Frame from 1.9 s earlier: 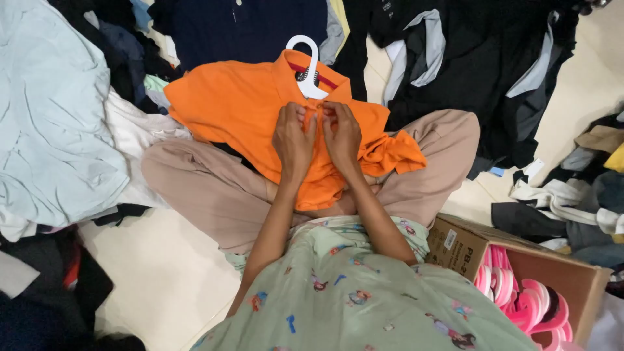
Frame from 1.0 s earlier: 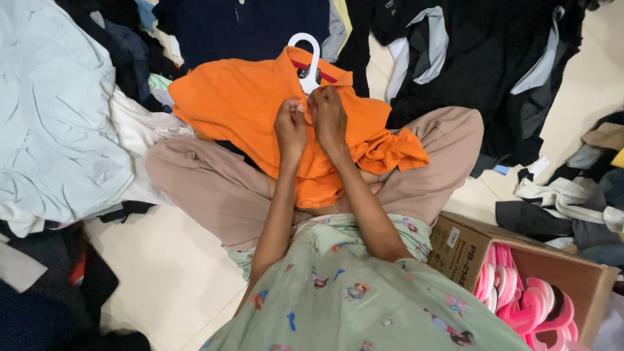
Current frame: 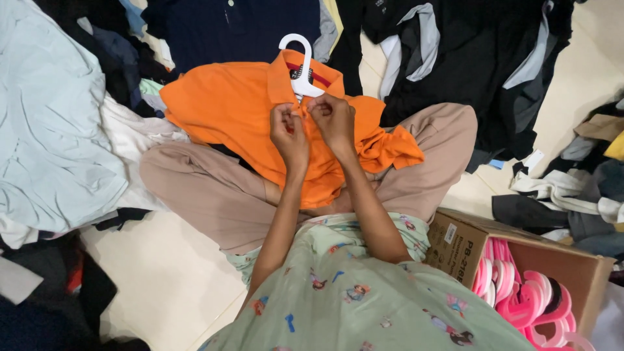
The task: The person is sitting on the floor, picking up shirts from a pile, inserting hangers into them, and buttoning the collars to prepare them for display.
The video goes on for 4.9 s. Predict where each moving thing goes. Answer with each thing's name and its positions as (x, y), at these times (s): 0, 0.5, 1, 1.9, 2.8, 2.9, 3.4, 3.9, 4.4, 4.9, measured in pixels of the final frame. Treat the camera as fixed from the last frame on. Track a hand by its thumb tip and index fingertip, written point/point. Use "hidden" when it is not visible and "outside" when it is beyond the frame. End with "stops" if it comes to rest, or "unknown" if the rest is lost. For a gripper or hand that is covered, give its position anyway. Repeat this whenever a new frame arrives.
white plastic hanger: (303, 84) (305, 84) (305, 85) (305, 84) (304, 85) (304, 84) (302, 73) (311, 67) (309, 70) (306, 67)
left hand: (294, 114)/(294, 106) (301, 115)/(304, 112) (309, 115)/(311, 110) (311, 110)/(310, 101) (262, 94)/(264, 84) (250, 78)/(248, 62) (221, 73)/(225, 77) (236, 76)/(234, 57) (252, 78)/(245, 76) (247, 77)/(241, 77)
right hand: (311, 108)/(307, 105) (312, 108)/(309, 102) (316, 111)/(312, 106) (315, 105)/(312, 100) (339, 95)/(337, 95) (346, 80)/(340, 85) (313, 74)/(318, 85) (327, 64)/(325, 66) (366, 64)/(372, 84) (380, 60)/(376, 57)

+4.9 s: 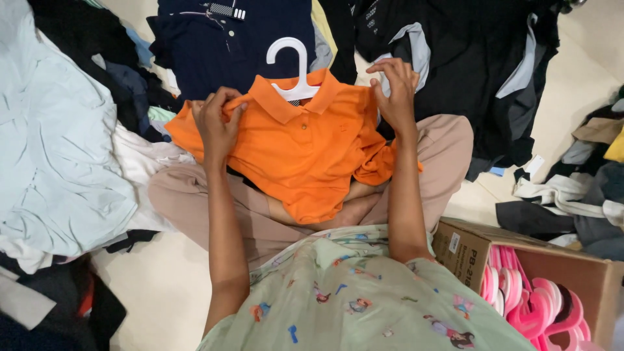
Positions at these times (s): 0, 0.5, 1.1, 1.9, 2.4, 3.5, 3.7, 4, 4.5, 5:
orange long-sleeve polo shirt: (295, 144) (295, 145) (297, 144) (298, 146) (313, 138) (536, 13) (509, 16) (465, 32) (483, 22) (466, 36)
white plastic hanger: (301, 90) (312, 88) (303, 94) (302, 87) (315, 80) outside outside outside outside outside
left hand: (246, 102)/(241, 102) (231, 103)/(234, 101) (265, 102)/(254, 108) (250, 94)/(246, 91) (246, 100)/(234, 100) outside outside outside (461, 9)/outside (414, 98)/(395, 102)
right hand: (372, 79)/(368, 76) (349, 90)/(349, 82) (344, 89)/(341, 86) (354, 84)/(355, 91) (373, 70)/(375, 63) outside outside outside (538, 15)/(541, 19) (469, 90)/(467, 89)

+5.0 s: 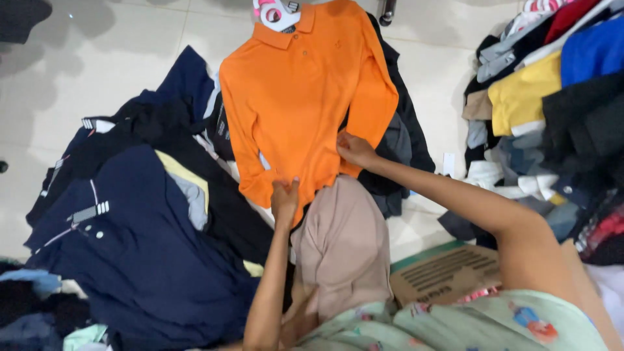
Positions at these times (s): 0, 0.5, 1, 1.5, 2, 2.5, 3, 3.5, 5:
orange long-sleeve polo shirt: (304, 105) (313, 115) (325, 114) (323, 116) (325, 118) (330, 125) (324, 128) (324, 151) (225, 269)
navy polo shirt with white collar trim: (141, 249) (141, 249) (141, 249) (141, 249) (141, 249) (141, 249) (141, 249) (141, 249) (167, 251)
left hand: (297, 178)/(287, 184) (291, 169)/(297, 177) (279, 188)/(275, 183) (274, 188)/(271, 182) (349, 212)/(349, 198) (352, 198)/(340, 175) (355, 199)/(337, 177) (367, 234)/(358, 209) (118, 308)/(106, 314)
right hand: (336, 147)/(337, 143) (382, 103)/(385, 111) (399, 125)/(405, 129) (406, 96)/(401, 97) (388, 116)/(386, 115) (455, 47)/(460, 58) (354, 160)/(350, 130) (362, 189)/(356, 177) (181, 251)/(190, 239)

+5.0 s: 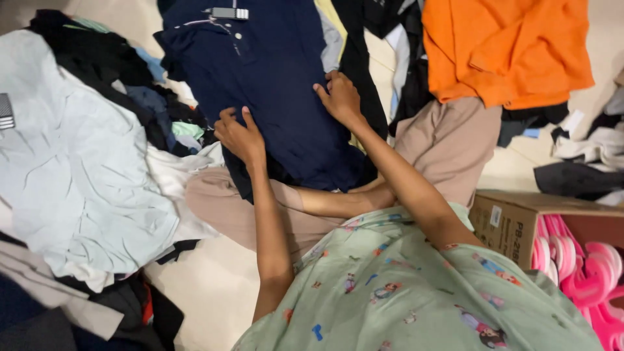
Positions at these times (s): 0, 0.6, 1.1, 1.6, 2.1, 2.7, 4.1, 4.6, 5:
navy polo shirt with white collar trim: (278, 93) (274, 92) (323, 147) stops
left hand: (244, 111)/(233, 112) (241, 97)/(217, 98) (284, 178)/(277, 194) (329, 95)/(327, 81) (324, 93)/(328, 84) (333, 97)/(335, 97) (330, 97)/(330, 96) stops
right hand: (316, 86)/(326, 79) (311, 67)/(316, 54) (401, 142)/(407, 143) (331, 103)/(326, 94) (337, 110)/(333, 94) (337, 111)/(336, 98) (331, 98)/(328, 103) (329, 103)/(327, 110) (333, 102)/(331, 107)

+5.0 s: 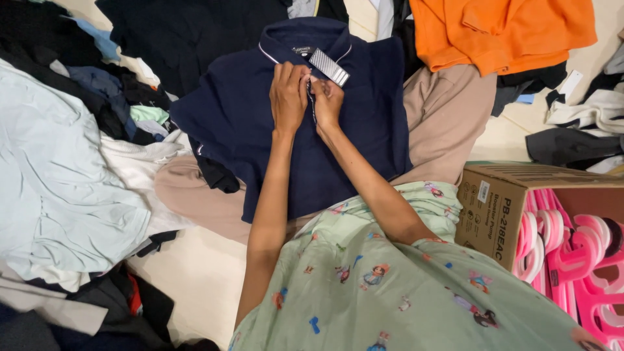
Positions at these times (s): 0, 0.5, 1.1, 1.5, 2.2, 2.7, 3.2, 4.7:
left hand: (306, 72)/(307, 74) (299, 74)/(298, 65) (303, 72)/(304, 72) (302, 72)/(300, 71) (309, 77)/(307, 82) (299, 71)/(295, 74) (308, 87)/(300, 86) (302, 77)/(298, 80)
right hand: (314, 78)/(313, 84) (309, 73)/(309, 69) (308, 74)/(310, 77) (306, 70)/(306, 71) (309, 77)/(307, 80) (316, 81)/(313, 59) (309, 89)/(309, 84) (305, 84)/(303, 79)

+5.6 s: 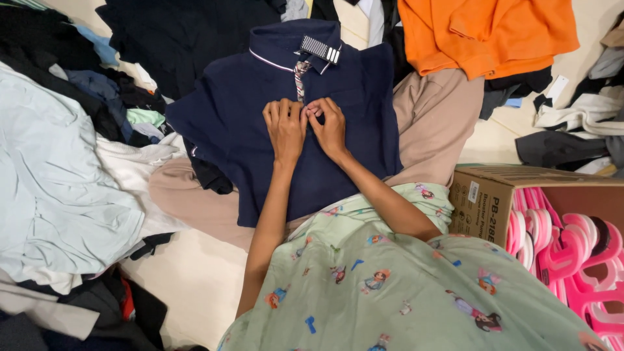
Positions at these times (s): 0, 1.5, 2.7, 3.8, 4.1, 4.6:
navy polo shirt with white collar trim: (297, 127) (299, 127) (286, 104) (292, 105) stops
left hand: (305, 108)/(301, 108) (256, 74)/(251, 56) (205, 67)/(175, 51) (540, 180)/(555, 165) (613, 260)/outside (615, 268)/(617, 255)
right hand: (308, 111)/(308, 108) (348, 60)/(352, 36) (305, 31)/outside (553, 192)/(555, 167) outside outside

